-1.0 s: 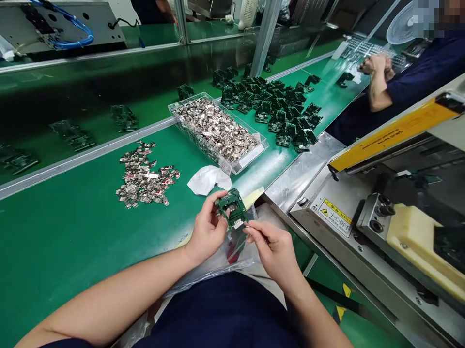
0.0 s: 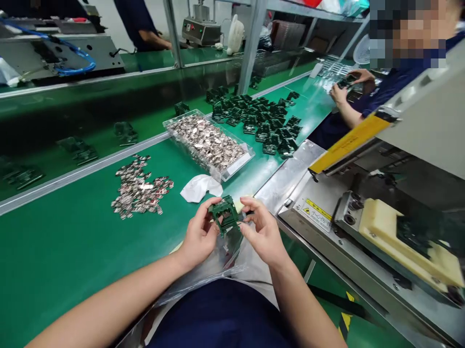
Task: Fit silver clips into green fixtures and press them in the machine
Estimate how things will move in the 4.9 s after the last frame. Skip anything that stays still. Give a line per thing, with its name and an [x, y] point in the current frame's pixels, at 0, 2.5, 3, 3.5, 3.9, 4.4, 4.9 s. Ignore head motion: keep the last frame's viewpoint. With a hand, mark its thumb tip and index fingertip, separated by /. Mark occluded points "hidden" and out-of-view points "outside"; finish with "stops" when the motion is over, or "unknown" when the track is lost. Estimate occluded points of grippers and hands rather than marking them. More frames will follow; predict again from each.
green plastic fixture: [414, 234] [164, 92] [168, 108] stops
green plastic fixture: [126, 132] hidden hidden [129, 123] [55, 250] [64, 259] [126, 218]
small silver clip: hidden hidden hidden hidden hidden [157, 183] [170, 218]
left hand: [220, 221]/[219, 202] [166, 105]/[152, 85] [164, 112]/[148, 103] [121, 108]/[123, 112] [61, 216]/[56, 233] [75, 278]/[45, 257] [154, 232]/[140, 211]

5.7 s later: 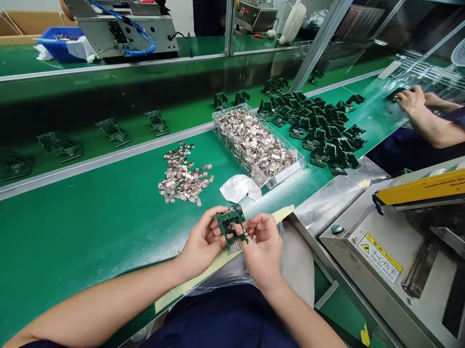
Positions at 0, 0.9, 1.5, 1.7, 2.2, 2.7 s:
green plastic fixture: [232, 224] [227, 234] [265, 218] [261, 218] [263, 220] [267, 226]
left hand: [234, 237]/[228, 212] [228, 233]/[223, 218] [264, 224]/[259, 208] [262, 225]/[259, 209] [264, 224]/[258, 208] [260, 231]/[262, 212]
right hand: [239, 225]/[250, 224] [231, 233]/[245, 237] [262, 242]/[258, 248] [261, 239]/[254, 248] [266, 254]/[264, 260] [271, 230]/[269, 239]

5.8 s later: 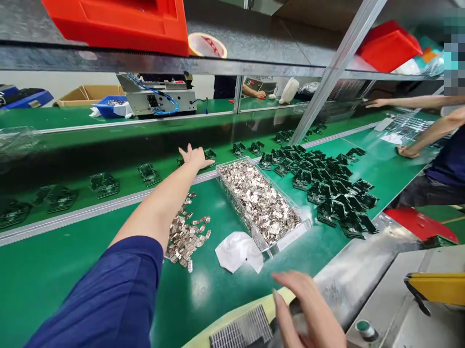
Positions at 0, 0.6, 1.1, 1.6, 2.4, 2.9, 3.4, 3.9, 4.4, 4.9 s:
green plastic fixture: hidden [116, 264] [98, 313] [218, 319] [218, 347] outside outside [260, 305] [263, 306] [262, 316]
small silver clip: hidden [205, 221] [184, 347] [238, 345] outside hidden hidden hidden hidden hidden
left hand: [213, 163]/[203, 152] [138, 262]/[136, 231] [107, 333]/[97, 284] outside/[213, 297] [219, 347]/[219, 318] outside/[220, 318] outside/[228, 328] [264, 316]/[257, 287] [264, 319]/[256, 285] [262, 324]/[258, 293]

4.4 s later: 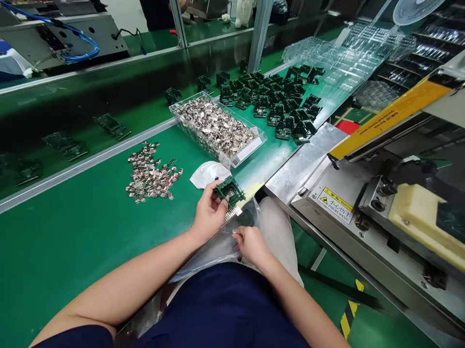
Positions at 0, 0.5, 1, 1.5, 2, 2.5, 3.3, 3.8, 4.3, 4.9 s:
green plastic fixture: hidden outside outside outside outside [422, 207] [301, 222] [206, 109] [172, 99] [172, 99]
green plastic fixture: [230, 192] [225, 193] [226, 191] [227, 194] outside outside outside hidden hidden hidden
green plastic fixture: [113, 126] [113, 126] [113, 126] [113, 126] [113, 126] [113, 126] [113, 126] [113, 126] [113, 126] [102, 180]
left hand: [231, 198]/[224, 184] [227, 199]/[223, 185] [227, 199]/[221, 183] [228, 200]/[221, 186] [400, 258]/[424, 210] [449, 231]/[454, 187] [300, 239]/[311, 215] [203, 113]/[196, 91] [170, 104]/[155, 94] [109, 176]/[91, 160]
right hand: [234, 234]/[234, 242] [237, 201]/[235, 201] [231, 193]/[229, 195] [234, 196]/[241, 188] outside outside unknown

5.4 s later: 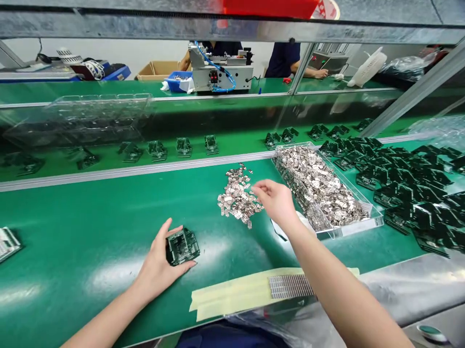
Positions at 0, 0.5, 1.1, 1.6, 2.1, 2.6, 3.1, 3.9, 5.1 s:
green plastic fixture: [182, 246] [276, 255] [293, 287] [295, 290] [294, 296] [327, 277] [318, 275] [331, 294] hidden
small silver clip: [251, 188] [303, 282] [309, 296] hidden hidden hidden hidden hidden hidden
left hand: [189, 257]/[170, 220] [295, 284]/[272, 242] [296, 303]/[293, 269] [294, 292]/[293, 272] [292, 295]/[293, 277] [338, 290]/[315, 264] [330, 285]/[311, 261] [323, 299]/[326, 277] unknown
right hand: [254, 189]/[253, 192] [309, 287]/[317, 284] [299, 289]/[315, 286] [303, 293]/[314, 283] [301, 300]/[315, 302] [315, 308]/[303, 308] [297, 303]/[290, 319] [336, 301]/[332, 310] unknown

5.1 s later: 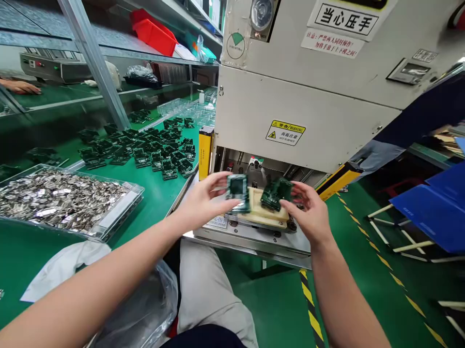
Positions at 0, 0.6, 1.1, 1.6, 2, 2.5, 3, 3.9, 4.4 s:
green plastic fixture: [238, 192] [188, 253] [124, 242] outside outside stops
green plastic fixture: [277, 193] [264, 196] hidden hidden hidden hidden hidden hidden hidden
left hand: [237, 206]/[232, 180] [187, 264]/[195, 236] [119, 262]/[128, 224] outside outside unknown

